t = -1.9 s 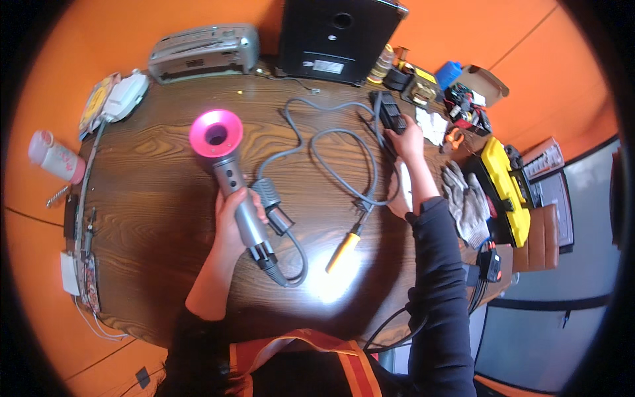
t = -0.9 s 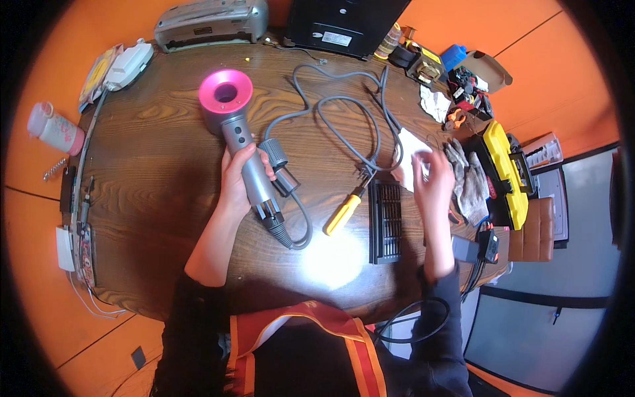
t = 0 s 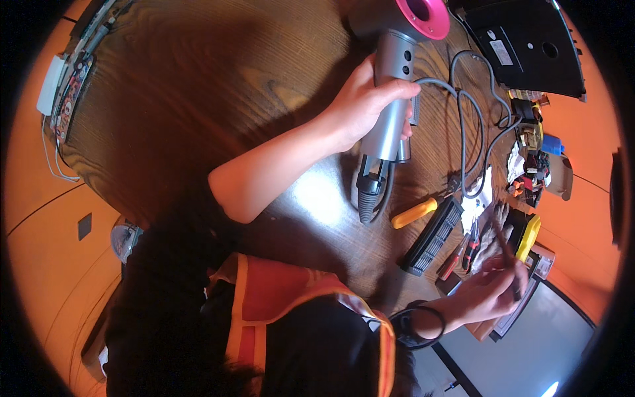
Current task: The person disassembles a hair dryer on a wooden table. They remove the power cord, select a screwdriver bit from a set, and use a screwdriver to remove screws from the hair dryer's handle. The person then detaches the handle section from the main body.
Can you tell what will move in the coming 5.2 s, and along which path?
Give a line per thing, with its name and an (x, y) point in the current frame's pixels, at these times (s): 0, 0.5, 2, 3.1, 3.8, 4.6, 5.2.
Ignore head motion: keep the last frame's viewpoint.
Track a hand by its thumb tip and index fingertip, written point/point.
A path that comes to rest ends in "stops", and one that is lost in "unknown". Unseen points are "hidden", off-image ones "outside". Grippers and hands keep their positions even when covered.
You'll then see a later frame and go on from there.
gray and pink hair dryer: (395, 65) (394, 64) (395, 65) (314, 69) stops
slim gray precision screwdriver: (506, 253) (450, 226) (439, 219) (451, 231) (429, 231) (478, 221) (476, 221)
left hand: (419, 90)/(403, 74) (420, 89)/(404, 75) (418, 91)/(402, 69) (452, 220)/(461, 202) (433, 185)/(445, 182) (445, 226)/(442, 220) (443, 222)/(447, 214)
right hand: (515, 264)/(518, 252) (475, 250)/(483, 229) (455, 245)/(459, 233) (458, 251)/(455, 233) (440, 253)/(438, 241) (476, 231)/(470, 218) (475, 231)/(468, 218)

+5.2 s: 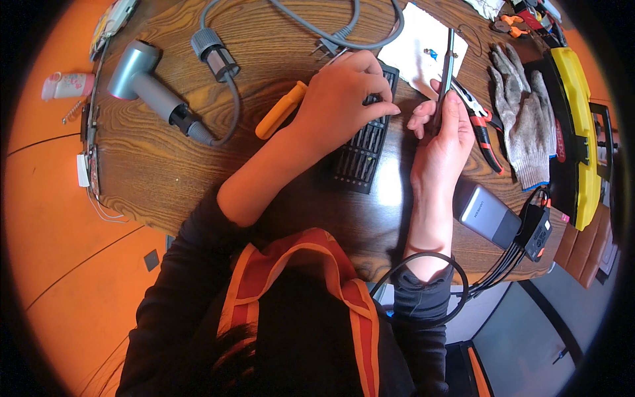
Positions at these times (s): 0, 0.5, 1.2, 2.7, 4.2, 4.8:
slim gray precision screwdriver: (444, 79) (443, 79) (442, 79) (442, 82) (448, 109) (376, 98)
left hand: (389, 109)/(383, 95) (369, 145)/(388, 119) (355, 147)/(380, 127) (348, 171)/(356, 117) (367, 169)/(367, 125) (365, 163)/(366, 125)
right hand: (455, 94)/(432, 84) (453, 94)/(431, 83) (451, 94)/(430, 84) (443, 97)/(435, 88) (416, 111)/(415, 116) (388, 120)/(392, 112)

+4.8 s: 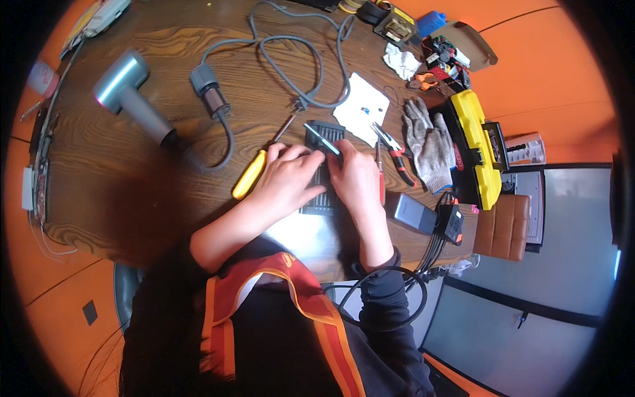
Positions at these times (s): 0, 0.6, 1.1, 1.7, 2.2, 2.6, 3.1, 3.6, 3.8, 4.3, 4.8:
gray and pink hair dryer: (134, 101) (134, 101) (134, 101) (134, 101) (134, 101) (134, 101) (134, 101) (134, 101) (134, 101) (141, 96) (168, 75)
slim gray precision screwdriver: (325, 142) (360, 138) (368, 196) (325, 201) (324, 194) (334, 186) (337, 187) (368, 211) (368, 204) (354, 201) (297, 176)
left hand: (319, 190)/(322, 161) (324, 182)/(323, 154) (332, 217)/(338, 205) (301, 159)/(310, 159) (315, 164)/(320, 163) (315, 159)/(326, 158) (321, 157)/(337, 161) (283, 179)/(295, 166) (145, 119)/(127, 111) (158, 101)/(153, 99) (165, 81)/(178, 76)
right hand: (334, 158)/(336, 152) (342, 149)/(348, 152) (342, 204)/(343, 202) (329, 220)/(333, 197) (331, 216)/(332, 195) (337, 208)/(342, 184) (338, 204)/(344, 177) (368, 222)/(376, 206) (375, 211)/(375, 198) (363, 213)/(362, 198) (306, 178)/(310, 168)

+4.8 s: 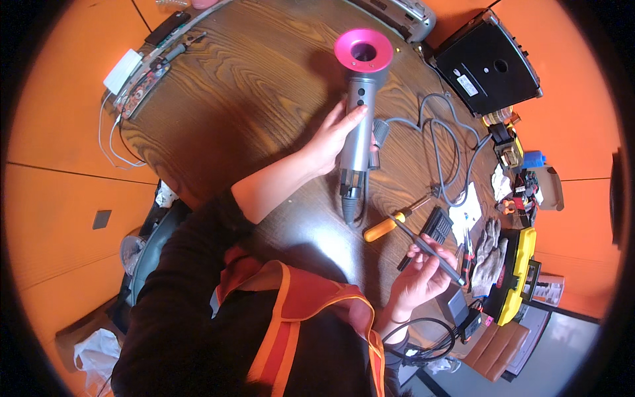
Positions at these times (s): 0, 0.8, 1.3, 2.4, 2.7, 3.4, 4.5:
gray and pink hair dryer: (360, 97) (344, 103) (348, 108) (345, 108) (348, 112) stops
slim gray precision screwdriver: (429, 250) (400, 243) (397, 225) (386, 219) (395, 216) stops
left hand: (363, 105)/(366, 105) (358, 113)/(349, 108) (360, 117)/(351, 107) (359, 119)/(342, 115) (362, 124)/(345, 113) stops
right hand: (436, 255)/(438, 249) (390, 235)/(407, 234) (380, 220)/(397, 212) (365, 213)/(374, 208) (372, 207)/(382, 204) (374, 208)/(395, 187) (375, 208)/(392, 194)

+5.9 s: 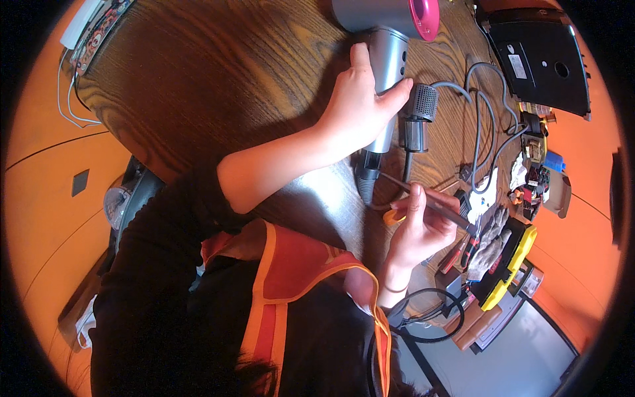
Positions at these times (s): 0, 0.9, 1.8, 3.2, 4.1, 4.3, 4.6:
slim gray precision screwdriver: (435, 205) (435, 205) (433, 205) (433, 204) (436, 239) (434, 239) (426, 238)
left hand: (412, 86)/(377, 64) (411, 85)/(376, 64) (410, 86)/(376, 63) (413, 84)/(383, 60) (417, 70)/(405, 60) (416, 76)/(408, 61) (416, 81)/(410, 59)
right hand: (409, 187)/(427, 185) (442, 209)/(459, 207) (416, 194)/(428, 186) (419, 186)/(425, 190) (446, 236)/(443, 232) (434, 231)/(440, 229) (410, 220)/(425, 221)

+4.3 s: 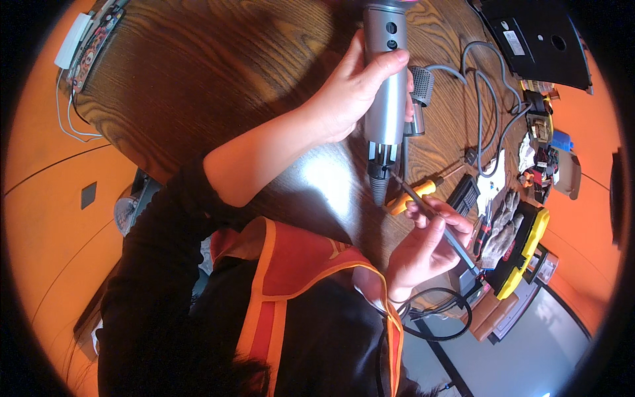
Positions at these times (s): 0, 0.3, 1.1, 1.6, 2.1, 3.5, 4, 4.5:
gray and pink hair dryer: (386, 45) (386, 47) (388, 50) (387, 57) (373, 72) (363, 56) stops
slim gray precision screwdriver: (440, 226) (431, 226) (427, 229) (417, 217) (401, 208) (396, 199) (389, 190) (388, 188)
left hand: (404, 57)/(396, 44) (406, 62)/(398, 41) (414, 75)/(391, 48) (411, 89)/(386, 50) (400, 105)/(375, 48) (396, 92)/(362, 48) stops
right hand: (439, 218)/(446, 216) (412, 207)/(429, 208) (395, 215)/(420, 175) (437, 236)/(434, 211) (408, 219)/(399, 203) (409, 204)/(394, 194) (403, 226)/(403, 189) (404, 228)/(400, 195)

